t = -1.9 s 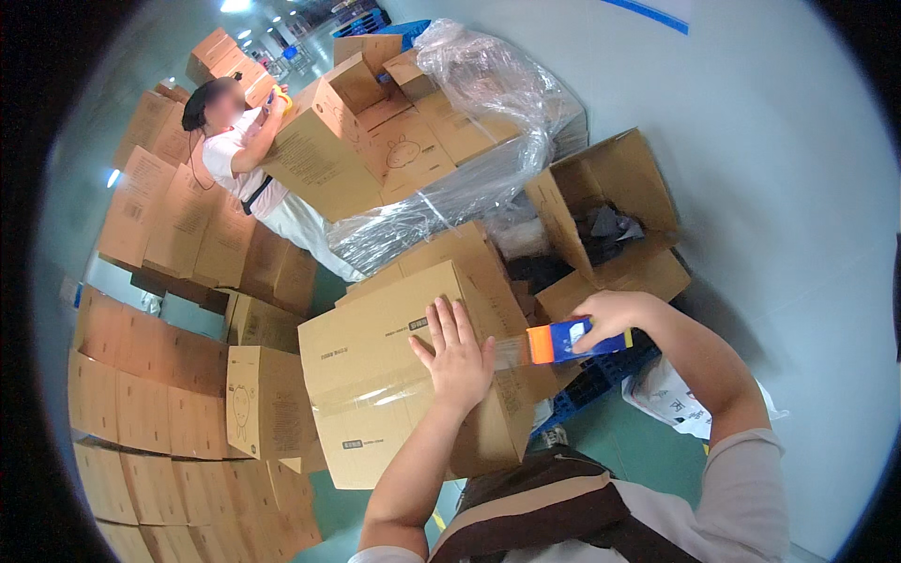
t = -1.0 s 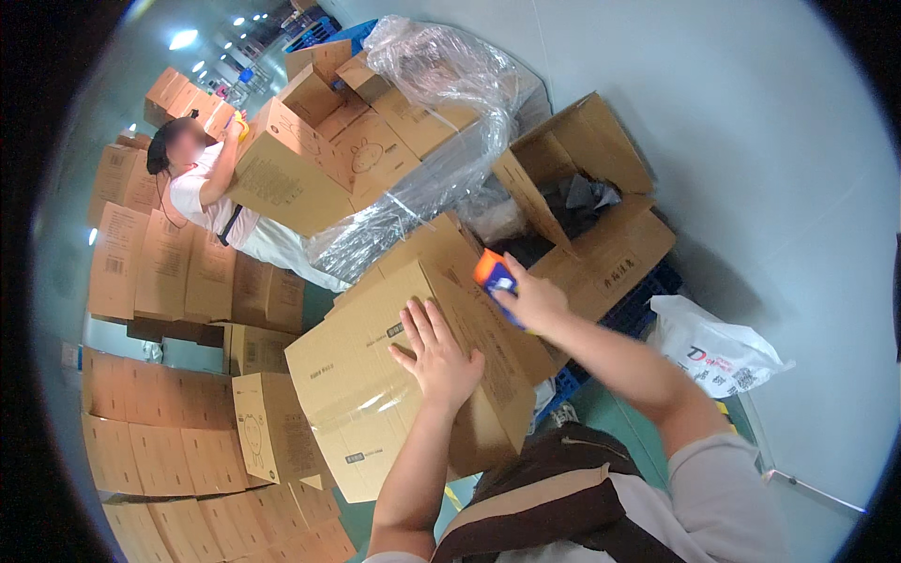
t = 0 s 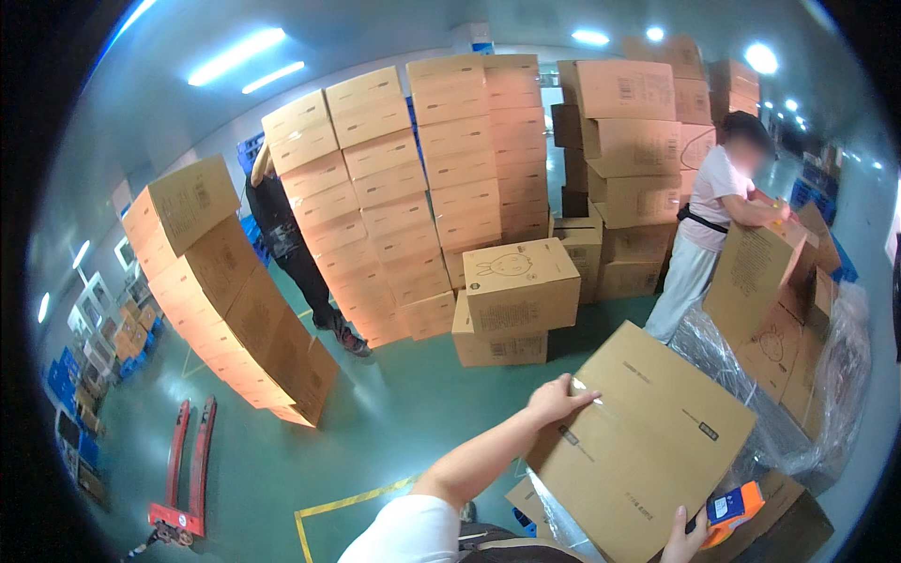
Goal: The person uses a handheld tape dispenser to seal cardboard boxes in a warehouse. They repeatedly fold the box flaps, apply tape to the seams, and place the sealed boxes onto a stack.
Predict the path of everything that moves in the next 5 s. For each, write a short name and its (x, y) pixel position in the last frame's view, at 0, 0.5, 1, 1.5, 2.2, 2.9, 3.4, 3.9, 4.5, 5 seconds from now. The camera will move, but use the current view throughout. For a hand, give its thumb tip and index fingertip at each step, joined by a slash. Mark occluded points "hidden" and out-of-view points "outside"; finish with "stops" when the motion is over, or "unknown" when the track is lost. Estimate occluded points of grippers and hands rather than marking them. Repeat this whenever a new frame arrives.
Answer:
blue and orange tape dispenser: (731, 510) (575, 299) (558, 343) (596, 481) (578, 460) outside outside outside (730, 482) (769, 427)
cardboard box with rabbit print: (641, 448) (522, 238) (481, 233) (500, 240) (512, 247) stops
cardboard box with rabbit print: (632, 426) (632, 426) (632, 426) (632, 426) (632, 426) (648, 441) (654, 441) (659, 418) (616, 406) (637, 392)
left hand: (598, 394)/(570, 386) (452, 207)/(447, 195) (481, 274)/(480, 251) (476, 247)/(468, 230) (446, 231)/(447, 237) (511, 436)/(498, 414) (510, 419)/(503, 416) (509, 316)/(519, 314) (519, 283)/(511, 283) (526, 289)/(522, 277)
right hand: (683, 505)/(702, 494) (517, 308)/(552, 284) (528, 362)/(534, 344) (564, 481)/(579, 474) (547, 460)/(557, 457) outside outside outside (700, 540)/(705, 512) (734, 474)/(747, 467)

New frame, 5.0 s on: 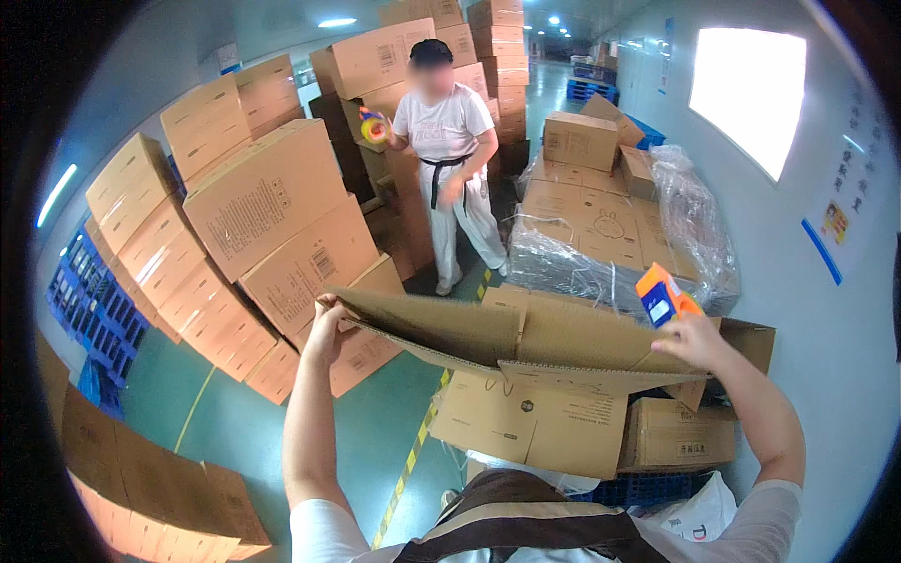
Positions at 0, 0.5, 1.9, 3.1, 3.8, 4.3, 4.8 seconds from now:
blue and orange tape dispenser: (662, 300) (670, 313) (622, 219) (628, 341) (564, 373) (565, 380) (579, 380)
cardboard box with rabbit print: (518, 345) (551, 348) (545, 375) (556, 398) (553, 389) stops
left hand: (344, 309)/(334, 298) (500, 284)/(495, 269) (484, 369)/(451, 340) (499, 378)/(465, 359) (510, 362)/(512, 364) (515, 377)/(525, 381) (431, 354)/(436, 360)
right hand: (657, 354)/(663, 341) (631, 355)/(650, 297) (588, 269)/(603, 237) (639, 371)/(643, 320) (576, 378)/(552, 362) (571, 394)/(550, 371) (588, 394)/(572, 374)

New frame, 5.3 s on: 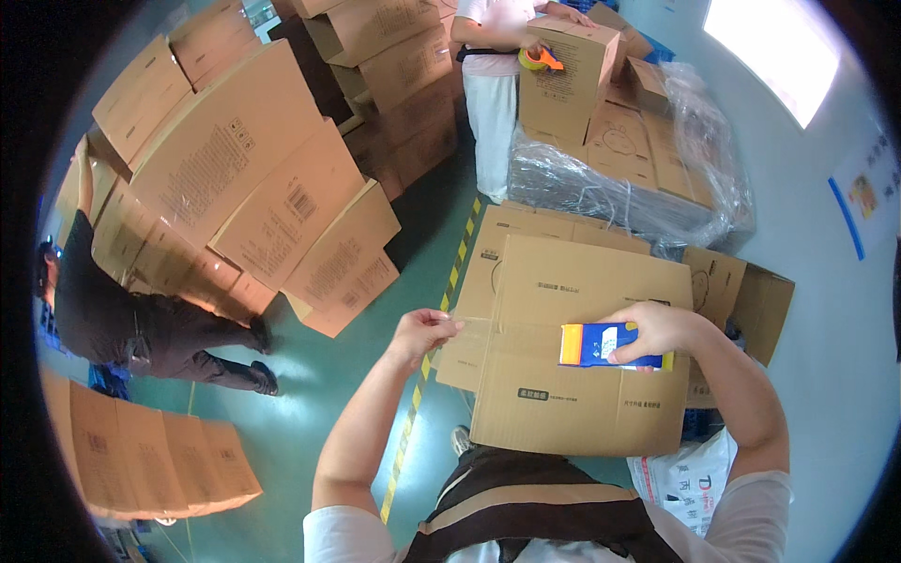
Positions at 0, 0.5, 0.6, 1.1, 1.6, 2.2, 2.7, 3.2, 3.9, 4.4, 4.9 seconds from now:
blue and orange tape dispenser: (608, 345) (611, 345) (613, 345) (624, 356) (744, 379) (740, 375) (704, 369) (678, 333) (617, 337) (340, 405) (385, 467)
cardboard box with rabbit print: (584, 349) (583, 346) (579, 346) (582, 354) (585, 361) (554, 363) (540, 361) (549, 349) (484, 336) (309, 408) (300, 433)
left hand: (460, 325)/(453, 321) (488, 348)/(492, 336) (487, 347)/(505, 330) unknown
right hand: (617, 363)/(600, 337) (623, 363)/(609, 336) (621, 362)/(607, 334) (633, 371)/(630, 350) (753, 399)/(739, 365) (749, 394)/(735, 360) (675, 387)/(674, 363) (676, 330)/(669, 316) (576, 378)/(589, 347) (348, 441)/(340, 421) (391, 495)/(377, 457)

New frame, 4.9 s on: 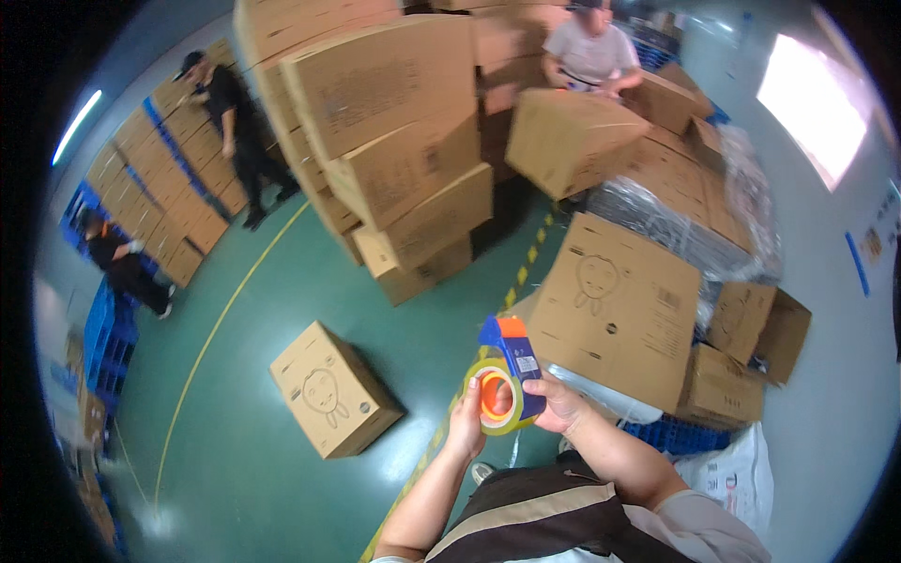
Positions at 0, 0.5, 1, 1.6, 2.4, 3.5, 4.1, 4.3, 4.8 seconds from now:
blue and orange tape dispenser: (507, 374) (642, 395) (680, 412) (688, 402) (645, 395) (698, 315) (686, 293) (684, 285) (768, 230)
cardboard box with rabbit print: (617, 312) (617, 312) (617, 312) (617, 314) (614, 316) (635, 292) (633, 282) (613, 277) (674, 245)
left hand: (469, 382)/(491, 377) (557, 412)/(544, 416) (513, 382)/(492, 369) (508, 357)/(495, 348) (517, 362)/(509, 364) (590, 321)/(571, 307) (589, 347)/(582, 362) (572, 377)/(565, 389) (550, 417)/(535, 415)
right hand: (528, 388)/(507, 358) (641, 401)/(648, 378) (665, 423)/(660, 418) (661, 417)/(664, 404) (613, 414)/(625, 392) (686, 353)/(685, 334) (685, 316)/(684, 314) (681, 308)/(680, 306) (761, 265)/(766, 256)

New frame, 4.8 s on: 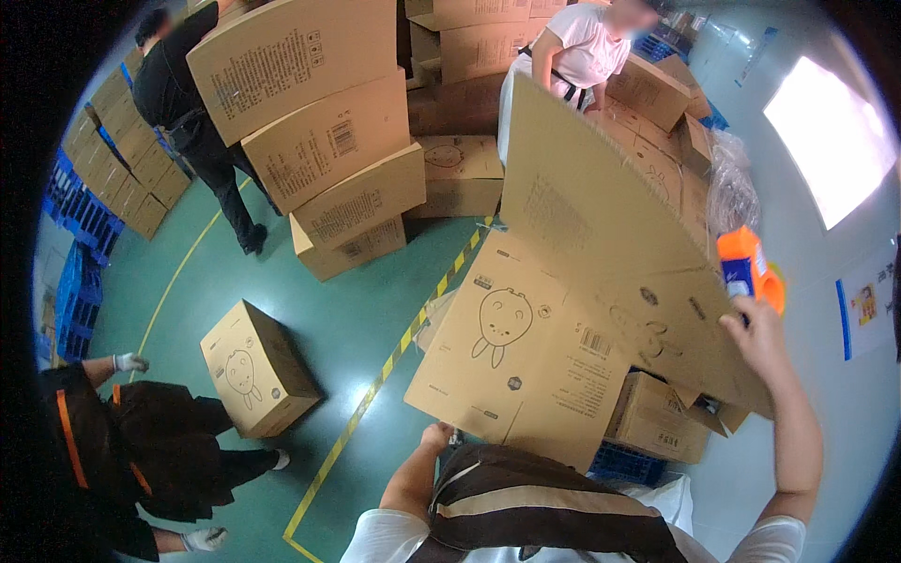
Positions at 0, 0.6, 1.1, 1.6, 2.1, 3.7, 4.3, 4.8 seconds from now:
blue and orange tape dispenser: (748, 274) (742, 287) (716, 335) (772, 275) (770, 286) (728, 308) (713, 376) (687, 320)
cardboard box with rabbit print: (626, 260) (613, 297) (618, 336) (650, 300) (643, 307) (617, 339) (614, 345) (612, 347)
left hand: (455, 431)/(441, 425) (445, 207)/(429, 186) (537, 166)/(497, 144) (555, 142)/(549, 131) (637, 302)/(637, 252) (570, 285)/(548, 260) (568, 294)/(537, 265) (579, 306)/(537, 258)
right hand: (727, 319)/(738, 309) (723, 346)/(728, 331) (710, 386)/(700, 372) (753, 283)/(748, 274) (732, 288)/(732, 270) (698, 322)/(714, 305) (680, 372)/(701, 355) (700, 351)/(680, 304)

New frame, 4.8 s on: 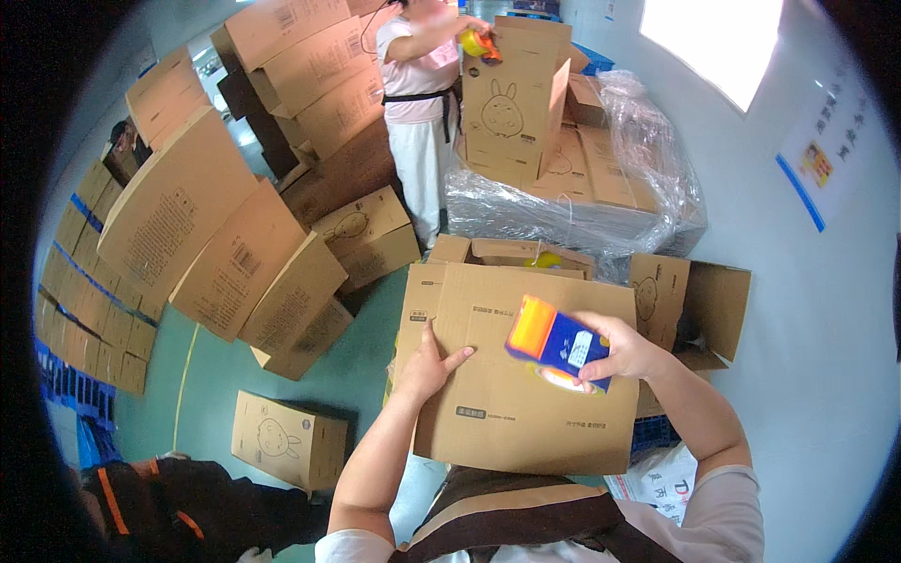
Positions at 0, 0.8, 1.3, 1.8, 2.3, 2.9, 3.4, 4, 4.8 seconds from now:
blue and orange tape dispenser: (562, 345) (539, 359) (567, 370) (562, 367) (558, 368) (700, 385) (669, 385) (625, 356) (369, 367)
cardboard box with rabbit print: (528, 370) (527, 367) (527, 367) (531, 365) (514, 368) (550, 368) (579, 362) (517, 368) (243, 442)
left hand: (472, 351)/(425, 318) (479, 339)/(485, 340) (396, 337)/(400, 342) (453, 352)/(441, 350) (459, 361)/(445, 327) (483, 407)/(456, 330) (473, 406)/(451, 330) (456, 376)/(423, 319) (314, 518)/(274, 530)
right hand: (581, 376)/(555, 325) (563, 380)/(535, 348) (575, 393)/(562, 360) (564, 386)/(559, 358) (552, 380)/(539, 350) (699, 396)/(682, 371) (633, 410)/(634, 397) (607, 369)/(612, 356) (375, 419)/(366, 391)

